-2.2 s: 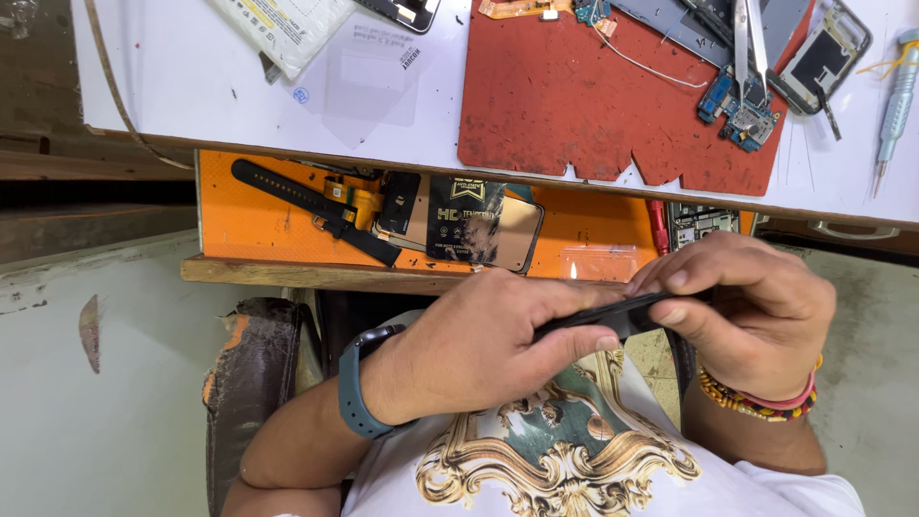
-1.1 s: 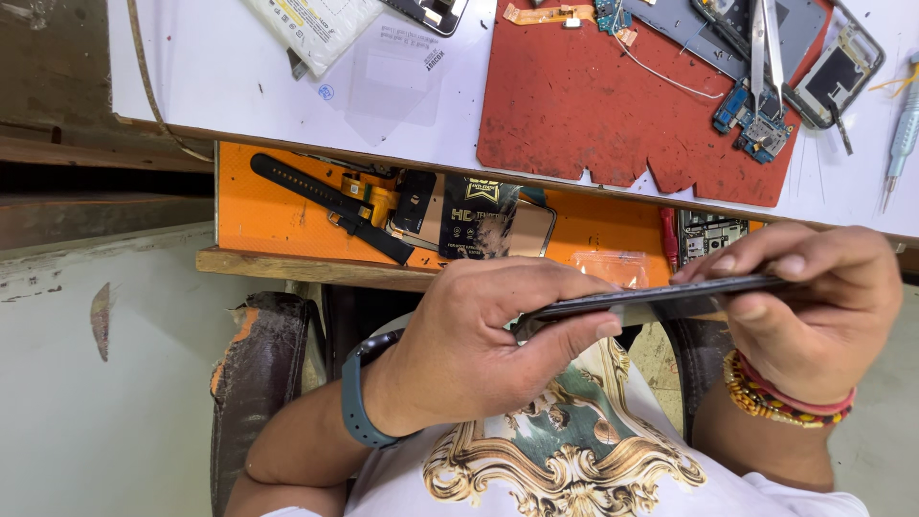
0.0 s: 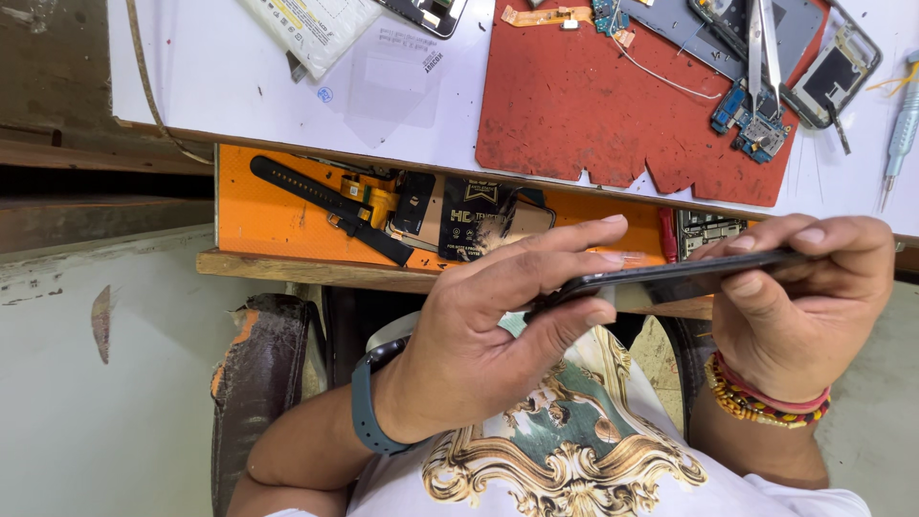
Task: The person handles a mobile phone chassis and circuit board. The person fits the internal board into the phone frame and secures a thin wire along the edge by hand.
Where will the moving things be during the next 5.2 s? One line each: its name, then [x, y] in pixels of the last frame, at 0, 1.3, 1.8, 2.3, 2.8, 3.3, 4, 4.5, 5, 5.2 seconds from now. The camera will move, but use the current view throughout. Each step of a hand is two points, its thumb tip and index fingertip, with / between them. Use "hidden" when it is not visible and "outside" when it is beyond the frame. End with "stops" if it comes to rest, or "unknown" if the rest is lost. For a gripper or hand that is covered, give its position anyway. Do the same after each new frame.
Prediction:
black phone chassis: [672, 280] [670, 301] [673, 300] [613, 368] [648, 309] [585, 213] [616, 204] [609, 186] [609, 158] [614, 151]
left hand: [600, 315]/[611, 267] [575, 303]/[587, 267] [578, 292]/[589, 263] [583, 323]/[621, 301] [597, 316]/[619, 288] [577, 241]/[578, 209] [557, 201]/[568, 196] [552, 206]/[559, 188] [512, 196]/[538, 198] [512, 197]/[536, 208]
right hand: [750, 274]/[799, 255] [724, 308]/[789, 282] [725, 300]/[773, 282] [701, 345]/[731, 319] [720, 302]/[779, 218] [641, 262]/[633, 218] [634, 253]/[667, 166] [636, 263]/[702, 130] [704, 175]/[721, 130] [706, 167]/[723, 125]

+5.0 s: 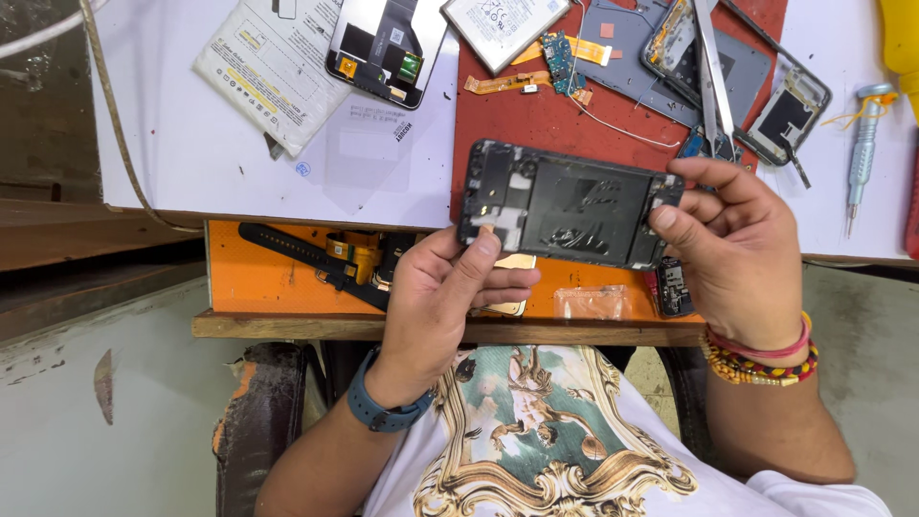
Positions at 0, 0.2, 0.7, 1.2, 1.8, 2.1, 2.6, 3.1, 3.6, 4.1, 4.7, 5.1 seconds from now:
black phone chassis: [570, 205] [576, 197] [573, 195] [563, 187] stops
left hand: [483, 244]/[510, 243] [486, 243]/[510, 250] [483, 235]/[512, 246] [484, 237]/[483, 260] [565, 333]/[544, 334] [597, 389]/[609, 362] [579, 411]/[608, 386] [586, 401]/[565, 383] [582, 369]/[576, 347] [535, 257]/[533, 238] [461, 204]/[464, 164] [471, 204]/[471, 166]
right hand: [665, 211]/[677, 167] [667, 203]/[679, 162] [653, 198]/[669, 156] [677, 193]/[691, 179] [762, 215]/[770, 212] [542, 431]/[540, 342] [543, 425]/[515, 353] [750, 226]/[756, 222] [732, 192]/[748, 192] [631, 249]/[635, 230] [544, 171]/[534, 152] [541, 170]/[529, 147]

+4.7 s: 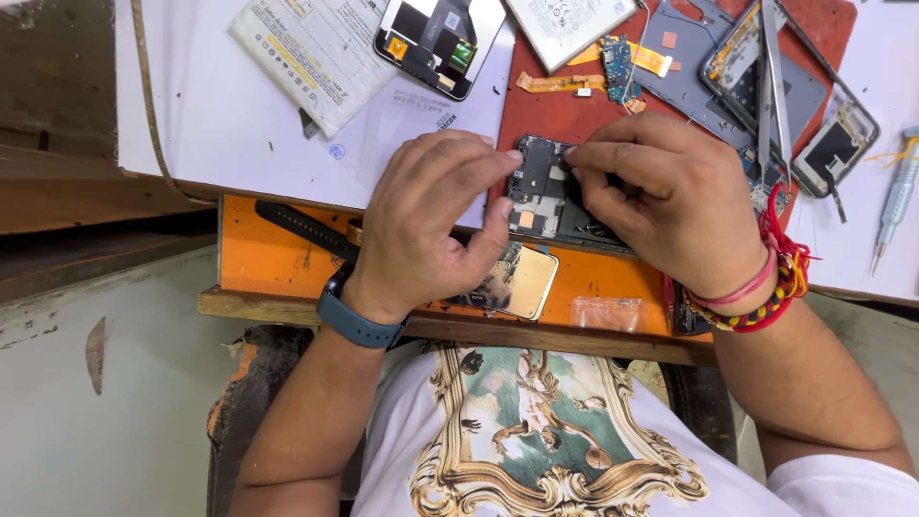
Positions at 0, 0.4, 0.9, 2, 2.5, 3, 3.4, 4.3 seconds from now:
blue main circuit board with metal shields: [761, 190] [761, 190] [761, 190] [761, 190] [769, 214] [752, 252] [611, 324] [580, 269]
left hand: [499, 202]/[509, 161] [509, 202]/[515, 164] [512, 201]/[518, 163] [549, 284]/[555, 269] [585, 312]/[587, 285] [587, 317]/[594, 288] [584, 320]/[599, 287] [569, 339]/[587, 226]
right hand: [585, 175]/[578, 156] [581, 174]/[572, 150] [586, 175]/[577, 153] [754, 225]/[812, 170] [741, 253]/[782, 206] [774, 270]/[797, 264] [642, 340]/[649, 330] [573, 313]/[607, 218]

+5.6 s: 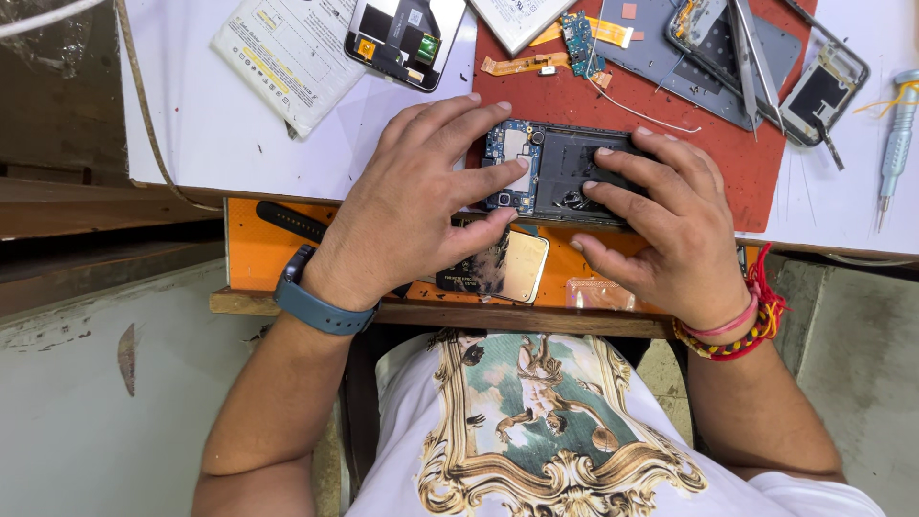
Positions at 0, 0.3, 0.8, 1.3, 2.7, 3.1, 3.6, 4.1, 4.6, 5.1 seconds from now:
black phone chassis: [582, 175] [582, 175] [582, 175] [577, 175] [592, 290] [593, 299] [607, 320] [601, 329] [595, 334] [598, 325]
blue main circuit board with metal shields: [513, 167] [513, 165] [515, 167] [512, 161] [610, 273] [606, 286] [616, 312] [620, 312] [616, 304] [621, 284]
left hand: [506, 217]/[517, 171] [509, 213]/[519, 168] [514, 218]/[517, 168] [523, 189]/[521, 170] [598, 307]/[596, 254] [594, 316]/[596, 265] [613, 342]/[619, 298] [615, 335]/[615, 307] [617, 322]/[610, 304] [622, 317]/[608, 302]

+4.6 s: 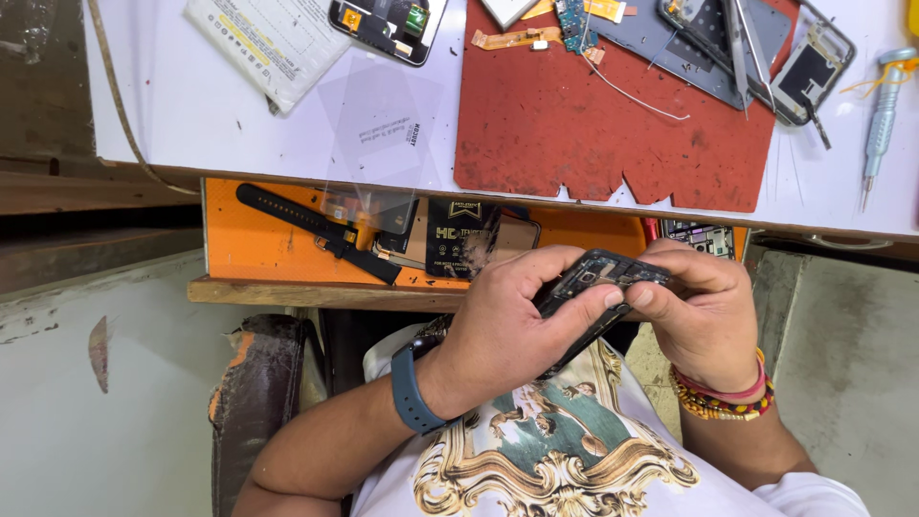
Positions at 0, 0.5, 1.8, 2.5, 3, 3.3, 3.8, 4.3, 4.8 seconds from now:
black phone chassis: [592, 309] [594, 301] [547, 151] [541, 159] [541, 160] [551, 159] [549, 174] [573, 199] [599, 237]
blue main circuit board with metal shields: [613, 277] [618, 257] [627, 141] [618, 144] [619, 145] [621, 146] [618, 161] [636, 167] [678, 198]
left hand: [614, 295]/[607, 276] [620, 290]/[605, 275] [611, 169]/[603, 139] [576, 214]/[594, 142] [605, 238]/[603, 151] [563, 216]/[520, 137] [476, 226]/[440, 221] [522, 267]/[488, 190] [501, 310]/[506, 266]
right hand: [636, 292]/[630, 279] [645, 277]/[637, 256] [827, 154]/[840, 152] [813, 157]/[823, 155] [813, 154]/[823, 154] [819, 161]/[825, 166] [644, 236]/[641, 226] [667, 219]/[590, 248] [654, 237]/[594, 234]

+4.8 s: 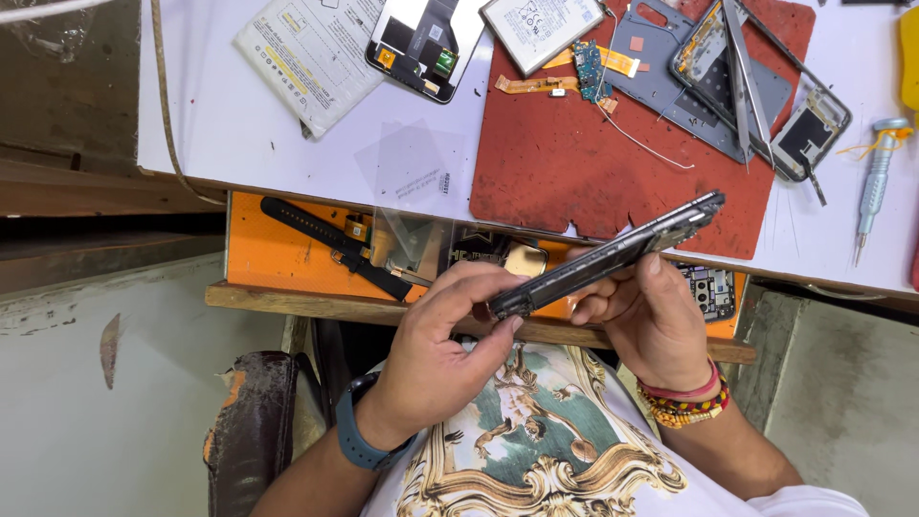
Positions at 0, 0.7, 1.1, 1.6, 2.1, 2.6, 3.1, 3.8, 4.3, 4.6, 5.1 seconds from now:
black phone chassis: [609, 257] [588, 264] [600, 266] [595, 221] [596, 204] stops
blue main circuit board with metal shields: [686, 224] [655, 236] [672, 242] [665, 216] [665, 207] stops
left hand: [514, 323]/[522, 281] [506, 316]/[508, 238] [513, 315]/[519, 234] [494, 257]/[488, 225] [502, 248]/[489, 229] [503, 345]/[506, 327] [605, 446]/[629, 414] [638, 368]/[649, 314] [603, 112]/[589, 17] [601, 94]/[590, 29] [591, 68]/[568, 52]
right hand: [660, 260]/[602, 254] [713, 256]/[649, 277] [728, 271]/[660, 290] [690, 250]/[645, 264] [680, 249]/[630, 261] [646, 267]/[609, 273] [629, 283]/[578, 273] [612, 281]/[572, 274] [593, 279]/[566, 271] [578, 271]/[554, 263] [570, 274]/[551, 261]

